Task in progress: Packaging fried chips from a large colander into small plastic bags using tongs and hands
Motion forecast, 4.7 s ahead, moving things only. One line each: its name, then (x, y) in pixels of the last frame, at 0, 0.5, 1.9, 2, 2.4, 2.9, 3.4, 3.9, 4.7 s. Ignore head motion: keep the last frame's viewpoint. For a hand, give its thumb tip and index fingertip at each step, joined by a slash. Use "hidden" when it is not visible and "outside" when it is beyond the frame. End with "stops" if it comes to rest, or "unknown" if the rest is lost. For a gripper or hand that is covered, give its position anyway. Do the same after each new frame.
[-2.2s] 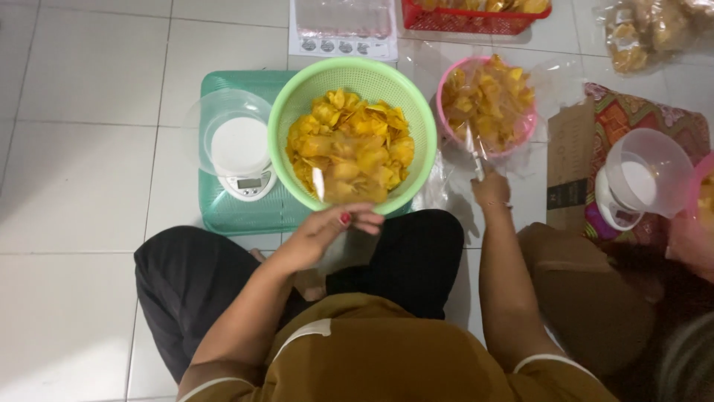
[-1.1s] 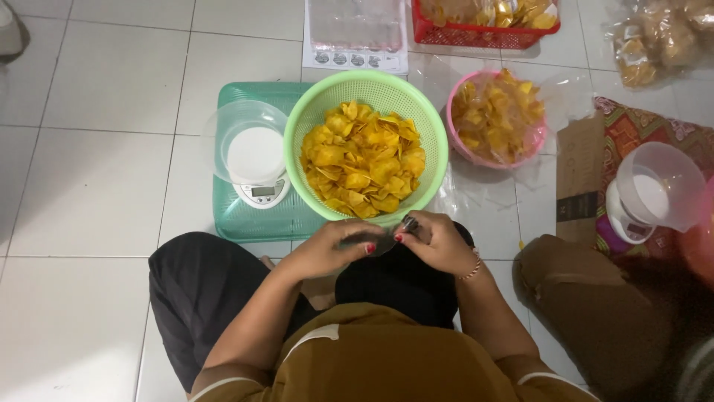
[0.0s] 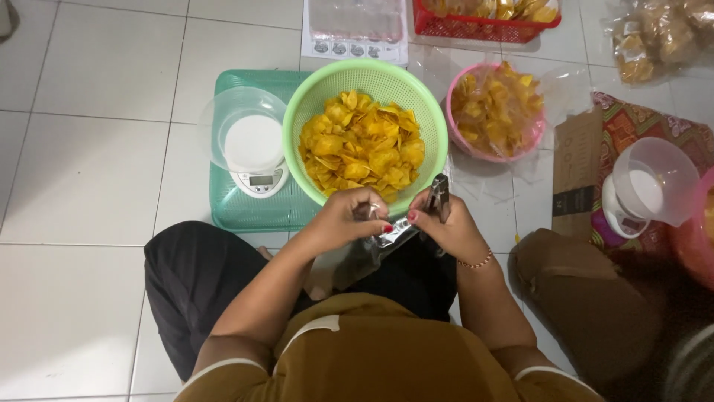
metal tongs: (440, 207) (457, 205) (421, 232) (421, 235) (420, 236) (419, 231) (449, 170) (407, 170) (423, 145)
small clear plastic bag: (363, 248) (369, 197) (335, 191) (334, 190) (336, 191) (339, 187) (309, 174) (285, 173) (289, 169)
left hand: (387, 232)/(385, 220) (388, 245)/(390, 222) (368, 212)/(356, 166) (370, 214)/(362, 168) (374, 220)/(350, 164) (385, 216)/(348, 154) (291, 156)/(290, 133) (265, 160)/(271, 140) (274, 162)/(283, 142)
right hand: (406, 222)/(408, 212) (428, 202)/(431, 200) (415, 239)/(390, 217) (416, 246)/(386, 213) (424, 245)/(383, 195) (440, 225)/(383, 190) (481, 155)/(457, 142) (394, 184)/(411, 138) (415, 152)/(431, 134)

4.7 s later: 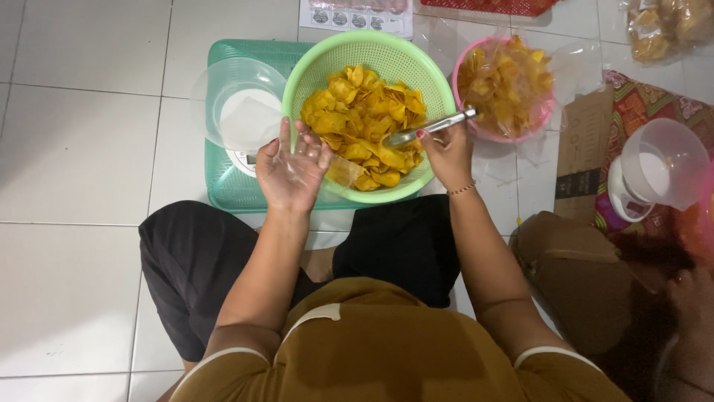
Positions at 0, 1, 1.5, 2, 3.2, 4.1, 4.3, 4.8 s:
metal tongs: (430, 127) (461, 140) (436, 151) (476, 145) (408, 179) (416, 201) (436, 177) (416, 169)
small clear plastic bag: (290, 151) (290, 140) (287, 145) (292, 144) (319, 148) (312, 147) (306, 143) (294, 126)
yellow fried chip: hidden hidden hidden hidden (336, 158) (339, 162) (348, 169) (344, 155)
left hand: (275, 143)/(283, 122) (264, 131)/(275, 117) (262, 138)/(274, 121) (271, 137)/(281, 121) (314, 139)/(322, 120) (299, 129)/(311, 115) (287, 130)/(301, 106) (312, 141)/(315, 109)
right hand: (421, 135)/(439, 117) (444, 148)/(474, 134) (420, 160)/(437, 144) (480, 150)/(489, 146) (394, 194)/(420, 171) (402, 206)/(416, 197) (431, 181)/(444, 175) (427, 166)/(430, 168)

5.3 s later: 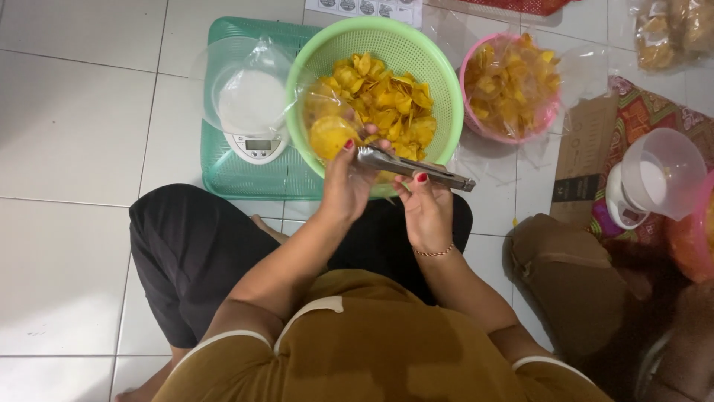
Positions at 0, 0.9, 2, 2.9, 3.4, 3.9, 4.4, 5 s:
metal tongs: (411, 169) (433, 178) (458, 111) (493, 183) (418, 211) (393, 206) (399, 199) (394, 190)
small clear plastic bag: (315, 115) (330, 129) (300, 136) (309, 137) (318, 134) (324, 136) (331, 137) (334, 138)
yellow fried chip: (332, 136) (336, 132) (291, 131) (302, 133) (315, 125) (303, 113) (306, 100) (310, 104)
yellow fried chip: hidden hidden hidden (389, 150) (350, 143) (330, 135) (335, 136) (338, 132)
left hand: (344, 140)/(365, 120) (312, 124)/(338, 98) (265, 117)/(275, 101) (271, 116)/(290, 105) (289, 119)/(310, 100) (303, 122)/(329, 102) (316, 123)/(348, 106) (329, 129)/(356, 115)
right hand: (421, 171)/(419, 174) (425, 187)/(442, 175) (426, 126)/(463, 93) (477, 186)/(504, 175) (398, 216)/(425, 212) (382, 214)/(401, 208) (385, 204)/(403, 198) (384, 197)/(403, 186)

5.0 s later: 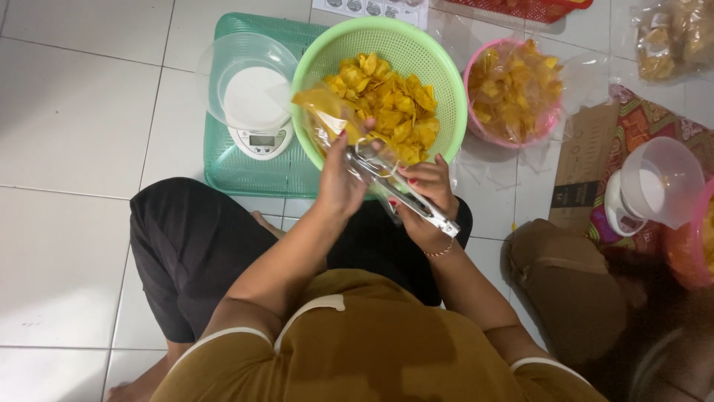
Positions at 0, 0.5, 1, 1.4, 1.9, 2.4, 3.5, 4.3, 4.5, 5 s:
metal tongs: (399, 191) (467, 124) (489, 126) (461, 193) (407, 191) (411, 191) (464, 203) (441, 129) (449, 124) (444, 117)
small clear plastic bag: (340, 136) (256, 115) (273, 123) (295, 132) (319, 136) (314, 136) (335, 161) stops
yellow fried chip: (317, 102) (216, 96) (235, 101) (246, 101) (286, 103) (275, 103) hidden hidden hidden hidden
yellow fried chip: (344, 131) (256, 114) (271, 120) (282, 122) (319, 130) (311, 128) hidden hidden hidden hidden
left hand: (335, 127)/(362, 114) (237, 113)/(250, 92) (253, 115)/(267, 97) (259, 117)/(277, 93) (298, 124)/(331, 104) (290, 124)/(324, 106) (279, 119)/(277, 100) (267, 118)/(279, 106) stops
right hand: (388, 197)/(408, 187) (443, 129)/(465, 115) (467, 124)/(487, 118) (436, 200)/(459, 184) (390, 191)/(408, 185) (394, 204)/(419, 181) (438, 206)/(467, 193) (426, 141)/(450, 120) (436, 134)/(456, 115) (430, 126)/(459, 109)

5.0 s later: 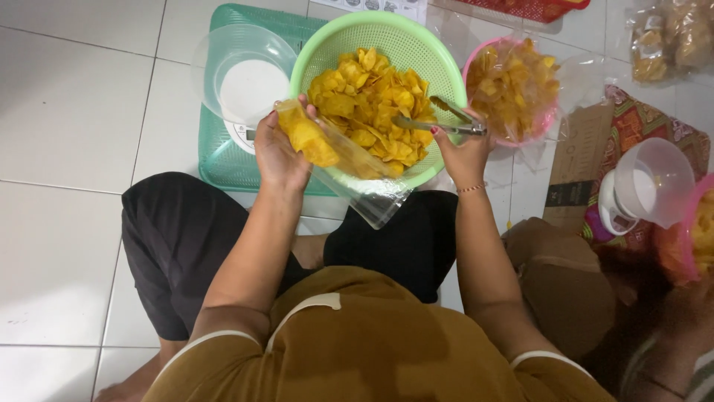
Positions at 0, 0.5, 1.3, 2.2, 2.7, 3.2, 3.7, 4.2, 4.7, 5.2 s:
metal tongs: (446, 119) (442, 144) (440, 156) (447, 141) (444, 150) (452, 152) (466, 153) (455, 152) (459, 156) (459, 148)
left hand: (274, 111)/(283, 101) (277, 117)/(290, 104) (289, 124)/(303, 107) (273, 106)/(288, 89) (282, 109)/(295, 94) (283, 108)/(299, 92) (280, 109)/(297, 93) (279, 108)/(295, 93) (282, 109)/(301, 95) (280, 105)/(294, 91)
right hand: (433, 128)/(462, 112) (429, 160)/(459, 137) (430, 169)/(457, 143) (427, 155)/(460, 126) (422, 160)/(457, 132) (424, 162)/(463, 133) (446, 153)/(464, 146) (434, 155)/(453, 145) (437, 160)/(464, 146) (437, 151)/(462, 135)

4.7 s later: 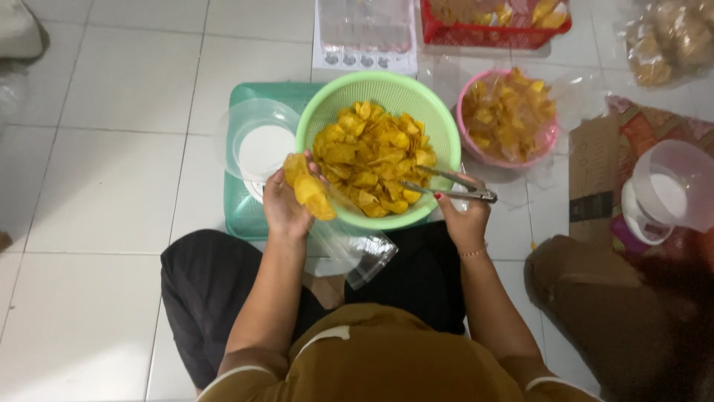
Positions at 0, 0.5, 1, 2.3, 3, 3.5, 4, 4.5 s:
metal tongs: (452, 186) (450, 180) (436, 167) (427, 189) (398, 200) (436, 203) (447, 201) (439, 154)
small clear plastic bag: (332, 217) (330, 216) (312, 190) (323, 181) (332, 183) (321, 184) (330, 186) (302, 185)
yellow fried chip: hidden hidden hidden (338, 187) (328, 183) (306, 181) (308, 187) (284, 187)
left hand: (281, 170)/(297, 155) (278, 167)/(290, 153) (245, 172)/(255, 156) (261, 177)/(252, 162) (307, 168)/(277, 156) (278, 164)/(270, 147) (274, 165)/(282, 147) (248, 168)/(256, 152)
right hand: (432, 193)/(455, 176) (429, 185)/(450, 168) (418, 173)/(429, 162) (426, 188)/(432, 182) (396, 201)/(405, 191) (417, 218)/(442, 192) (437, 204)/(454, 191) (425, 164)/(437, 143)

